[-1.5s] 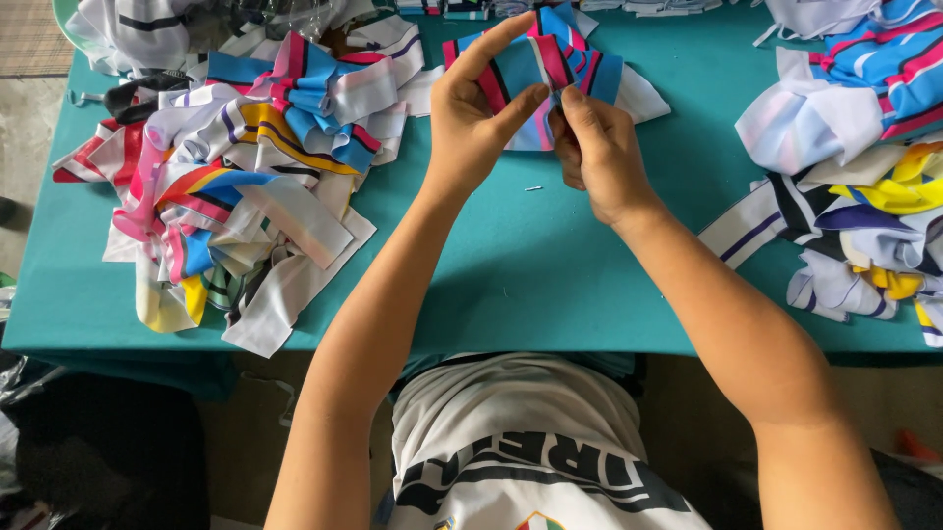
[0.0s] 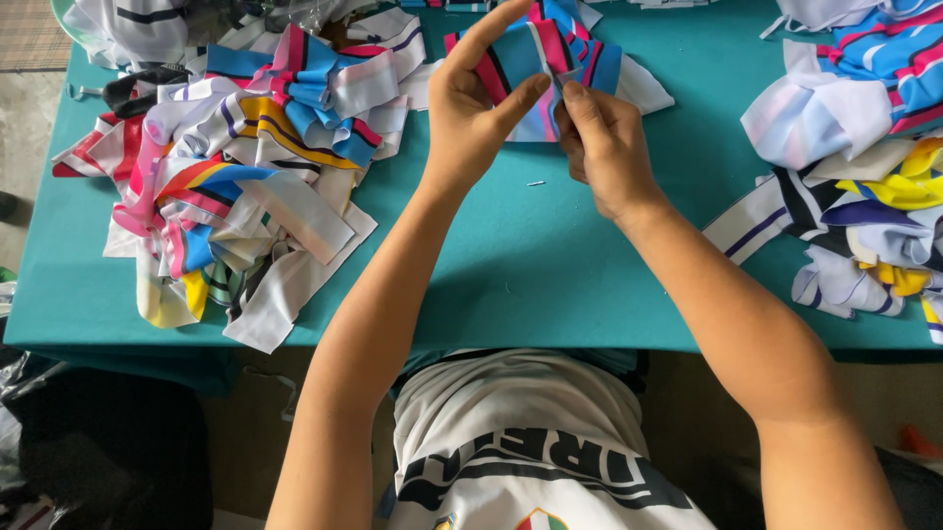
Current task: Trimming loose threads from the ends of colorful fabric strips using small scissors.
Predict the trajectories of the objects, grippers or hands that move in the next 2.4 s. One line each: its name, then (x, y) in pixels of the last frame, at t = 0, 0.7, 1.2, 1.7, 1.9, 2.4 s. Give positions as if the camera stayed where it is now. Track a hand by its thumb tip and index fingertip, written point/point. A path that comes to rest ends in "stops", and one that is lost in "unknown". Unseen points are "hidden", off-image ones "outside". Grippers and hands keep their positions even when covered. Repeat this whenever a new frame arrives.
left hand: (549, 79)/(523, 6) (552, 79)/(518, 1) (566, 91)/(537, 6) (568, 93)/(540, 10) (568, 91)/(537, 8) (562, 85)/(526, 3)

